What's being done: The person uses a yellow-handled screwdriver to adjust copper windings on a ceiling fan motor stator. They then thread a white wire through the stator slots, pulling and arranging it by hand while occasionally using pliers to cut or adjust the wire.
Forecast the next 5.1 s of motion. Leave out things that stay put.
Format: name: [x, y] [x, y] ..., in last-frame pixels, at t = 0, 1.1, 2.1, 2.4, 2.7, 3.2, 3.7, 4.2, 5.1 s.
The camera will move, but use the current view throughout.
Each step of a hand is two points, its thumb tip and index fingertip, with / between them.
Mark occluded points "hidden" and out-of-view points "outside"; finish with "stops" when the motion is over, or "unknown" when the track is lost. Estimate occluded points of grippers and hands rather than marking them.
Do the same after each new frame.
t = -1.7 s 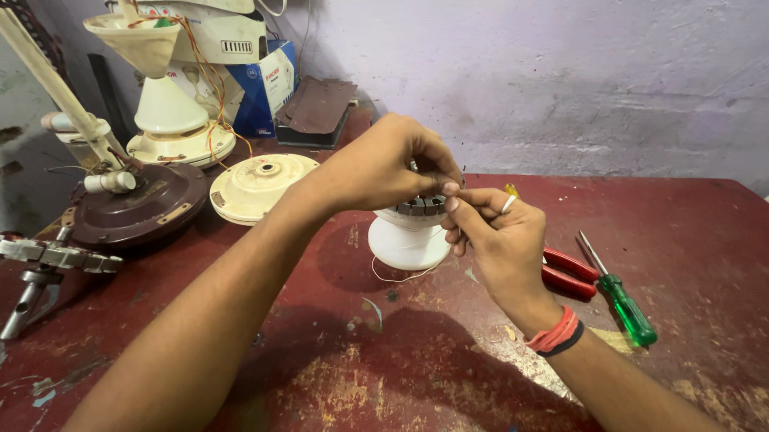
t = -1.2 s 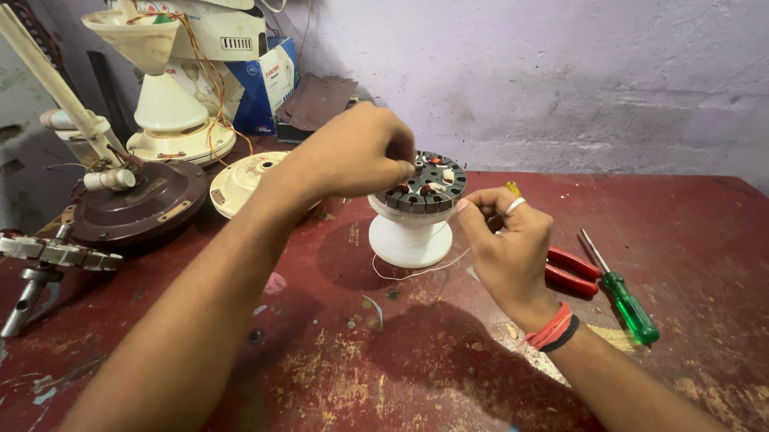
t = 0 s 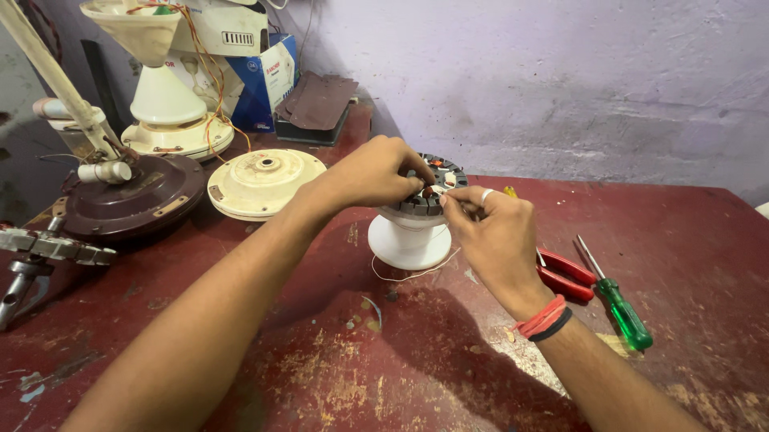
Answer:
thin white wire: [421, 274] [440, 207] [445, 217] [442, 284] [397, 309] [424, 273] [445, 222] [435, 217] [456, 210]
left hand: [412, 184]/[429, 180] [388, 148]/[390, 152] [404, 191]/[393, 186] [399, 202]/[386, 207] [431, 234]/[383, 248] [376, 265]/[418, 302] [404, 220]/[405, 202] [403, 189]/[409, 175] [420, 195]/[420, 191]
right hand: [448, 198]/[448, 191] [452, 214]/[445, 219] [442, 232]/[459, 254] [433, 319]/[471, 354] [409, 394]/[417, 395] [446, 232]/[446, 204] [479, 216]/[475, 235] [431, 267]/[448, 277] [452, 222]/[459, 224]

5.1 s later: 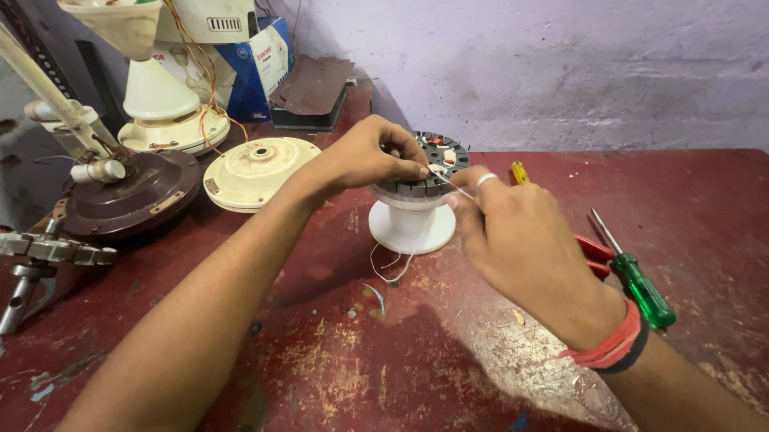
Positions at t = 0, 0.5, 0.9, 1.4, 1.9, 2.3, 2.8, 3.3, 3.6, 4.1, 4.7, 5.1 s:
thin white wire: [459, 190] [441, 199] [444, 192] [447, 192] [442, 195] [443, 194] [441, 192] [445, 194] [463, 179] [470, 173] [508, 200] [505, 254]
left hand: [421, 175]/[422, 171] [419, 173]/[421, 172] [423, 171]/[421, 169] [430, 173]/[422, 171] [431, 174]/[428, 165] [429, 175]/[427, 165] [432, 175]/[426, 165] [421, 176]/[429, 164] [417, 179]/[435, 158] [405, 211]/[418, 202] [416, 280]/[451, 237] [439, 324]/[474, 299]
right hand: [454, 202]/[461, 204] [445, 203]/[444, 223] [470, 170]/[461, 203] [459, 193]/[452, 220] [427, 219]/[439, 234] [422, 229]/[431, 233] [419, 227]/[424, 233] [434, 220]/[438, 227] [494, 170]/[484, 185] [490, 170]/[497, 168] [590, 152]/[576, 156] [603, 142]/[596, 143]

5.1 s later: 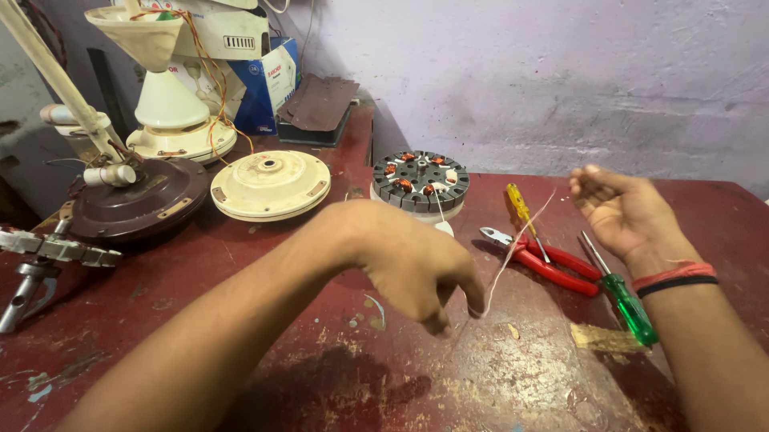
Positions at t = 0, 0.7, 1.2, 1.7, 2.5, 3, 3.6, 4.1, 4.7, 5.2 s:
thin white wire: [502, 270] [436, 200] [523, 278] [495, 288] [454, 277] [454, 271] [445, 261] [452, 253] [453, 253] [438, 266]
left hand: [438, 336]/[471, 313] [473, 287]/[463, 296] [475, 367]/[456, 339] [471, 268]/[484, 210] [462, 194]/[453, 182] [468, 194]/[444, 187] [464, 193]/[459, 184] [458, 139]/[451, 142] [467, 145]/[468, 160] [420, 215]/[420, 217]
right hand: [593, 170]/[586, 170] [471, 230]/[469, 250] [599, 176]/[583, 179] [589, 155]/[573, 163] [461, 201]/[462, 206] [466, 198]/[466, 189] [481, 191]/[479, 192] [486, 197]/[480, 205] [477, 190]/[481, 184] [441, 225]/[437, 206]

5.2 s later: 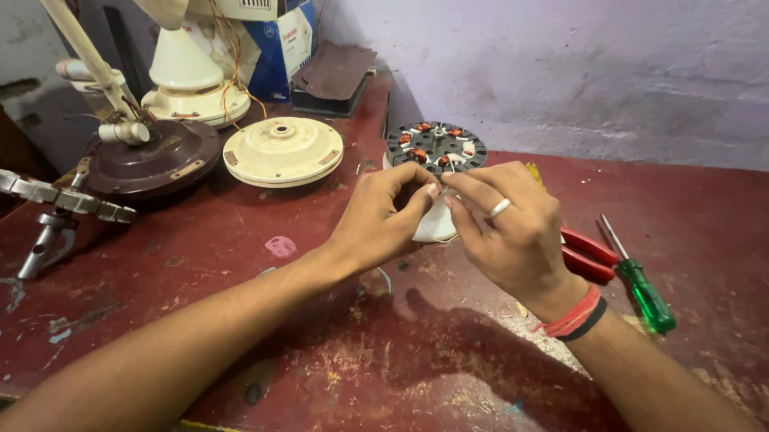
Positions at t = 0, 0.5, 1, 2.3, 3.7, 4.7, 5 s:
thin white wire: [448, 240] [449, 185] stops
left hand: [432, 188]/[433, 190] [438, 192]/[440, 195] [435, 215]/[437, 206] [431, 216]/[432, 207] [427, 208]/[431, 199] [427, 204]/[429, 199] [431, 211]/[432, 205]
right hand: [454, 198]/[451, 178] [456, 194]/[461, 183] [455, 205]/[457, 204] [450, 203]/[446, 211] [462, 201]/[461, 190] [459, 202]/[459, 190] [449, 211]/[452, 201]

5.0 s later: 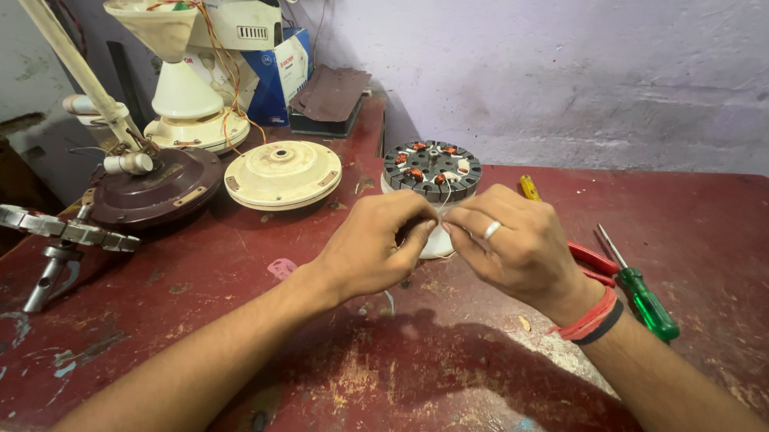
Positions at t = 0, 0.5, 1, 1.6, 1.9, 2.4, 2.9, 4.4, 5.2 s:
left hand: [430, 228]/[431, 222] [436, 230]/[434, 226] [439, 213]/[441, 221] [434, 203]/[430, 212] [435, 213]/[434, 218] [432, 211]/[426, 227] [435, 212]/[430, 225] [418, 225]/[443, 214] [427, 256]/[442, 224]
right hand: [448, 228]/[451, 218] [475, 214]/[484, 212] [473, 209]/[477, 203] [455, 210]/[445, 209] [450, 211]/[441, 210] [478, 191]/[475, 190] [450, 211]/[443, 213] [450, 209]/[453, 204] [467, 180]/[474, 185]

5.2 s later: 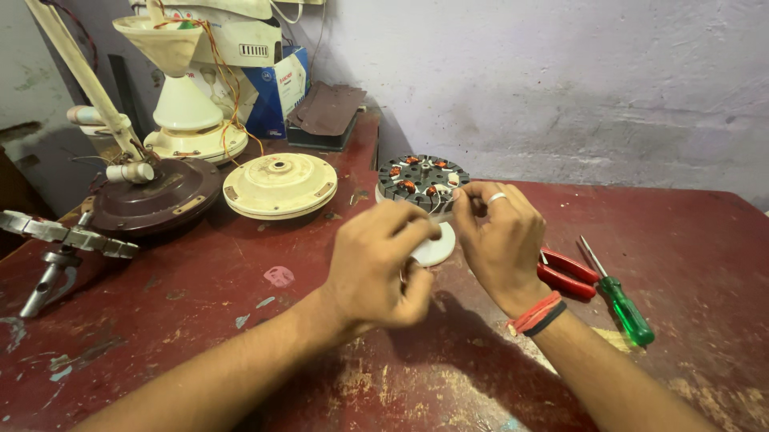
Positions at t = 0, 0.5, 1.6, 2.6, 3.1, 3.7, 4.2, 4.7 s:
thin white wire: [437, 206] [378, 263] [401, 232] stops
left hand: [419, 264]/[433, 233] [406, 177]/[412, 167] [425, 187]/[437, 181] [428, 185]/[431, 181] [416, 178]/[428, 176] [431, 179]/[428, 177] [429, 165]/[428, 167] [425, 157]/[424, 163]
right hand: [457, 192]/[464, 197] [448, 191]/[458, 198] [462, 193]/[468, 199] [446, 200]/[452, 196] [439, 211]/[445, 201] [439, 214]/[445, 200] [436, 215]/[435, 197] [440, 217]/[440, 212]

